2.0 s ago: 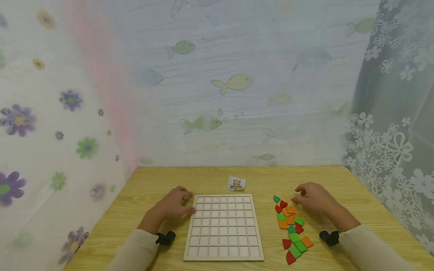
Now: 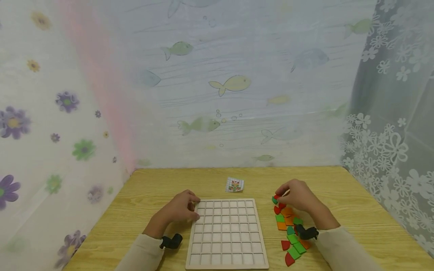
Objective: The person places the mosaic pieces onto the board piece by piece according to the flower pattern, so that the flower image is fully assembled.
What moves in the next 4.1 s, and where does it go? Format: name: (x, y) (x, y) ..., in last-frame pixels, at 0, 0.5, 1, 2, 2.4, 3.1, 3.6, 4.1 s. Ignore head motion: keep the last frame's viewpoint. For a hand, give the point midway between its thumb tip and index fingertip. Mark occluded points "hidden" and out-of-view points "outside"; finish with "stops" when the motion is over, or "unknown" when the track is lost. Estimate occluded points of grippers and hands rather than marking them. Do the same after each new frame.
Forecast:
red quarter-circle mosaic piece: (277, 197) (262, 199) (251, 203) (239, 213) stops
right hand: (274, 198) (260, 198) (249, 202) (236, 213) (235, 214) (235, 215) (236, 213) (244, 205)

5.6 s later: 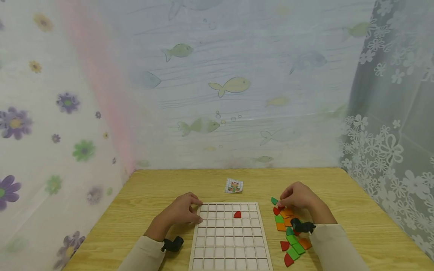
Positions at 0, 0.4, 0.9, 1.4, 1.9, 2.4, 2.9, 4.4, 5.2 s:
red triangle mosaic piece: (280, 205) (281, 205) (281, 202) (276, 197) (265, 195) (254, 194) (244, 199) (229, 212) (228, 214)
right hand: (277, 203) (278, 204) (279, 201) (274, 196) (263, 193) (253, 192) (243, 196) (228, 209) (228, 213)

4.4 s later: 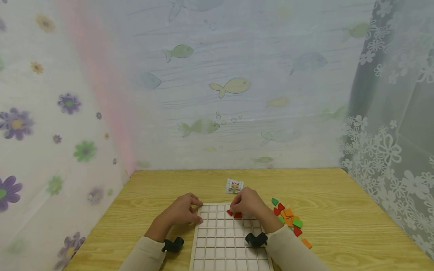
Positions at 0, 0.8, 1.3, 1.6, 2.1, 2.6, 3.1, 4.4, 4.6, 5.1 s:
right hand: (229, 209) (228, 213) (229, 212) (228, 211) (231, 211) (234, 212) (237, 208) (270, 201) (273, 202) (276, 206)

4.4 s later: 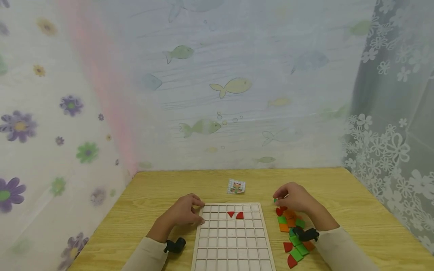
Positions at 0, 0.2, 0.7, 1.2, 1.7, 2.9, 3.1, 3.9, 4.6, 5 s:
red quarter-circle mosaic piece: (283, 209) (283, 209) (282, 208) (283, 208) (282, 207) (282, 206) (280, 205) (270, 201) (262, 201) (255, 198)
right hand: (272, 202) (275, 203) (279, 206) (280, 207) (280, 206) (279, 206) (277, 206) (268, 200) (258, 198) (252, 197)

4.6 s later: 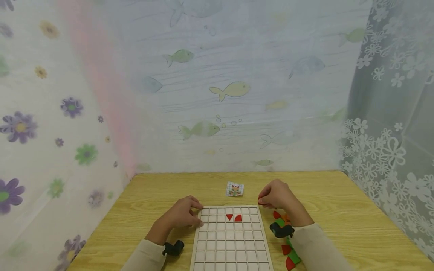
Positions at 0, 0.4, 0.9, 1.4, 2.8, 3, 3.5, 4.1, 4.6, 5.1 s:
red quarter-circle mosaic piece: (260, 202) (253, 200) (245, 201) (236, 203) (223, 216) (222, 217) stops
right hand: (257, 200) (250, 199) (242, 199) (232, 203) (220, 213) (218, 214) stops

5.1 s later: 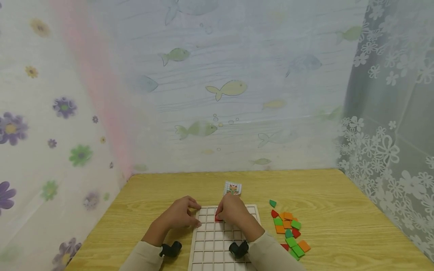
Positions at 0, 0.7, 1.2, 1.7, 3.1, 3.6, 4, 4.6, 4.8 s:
right hand: (214, 217) (214, 217) (216, 213) (227, 209) (267, 208) (278, 211) (283, 213) stops

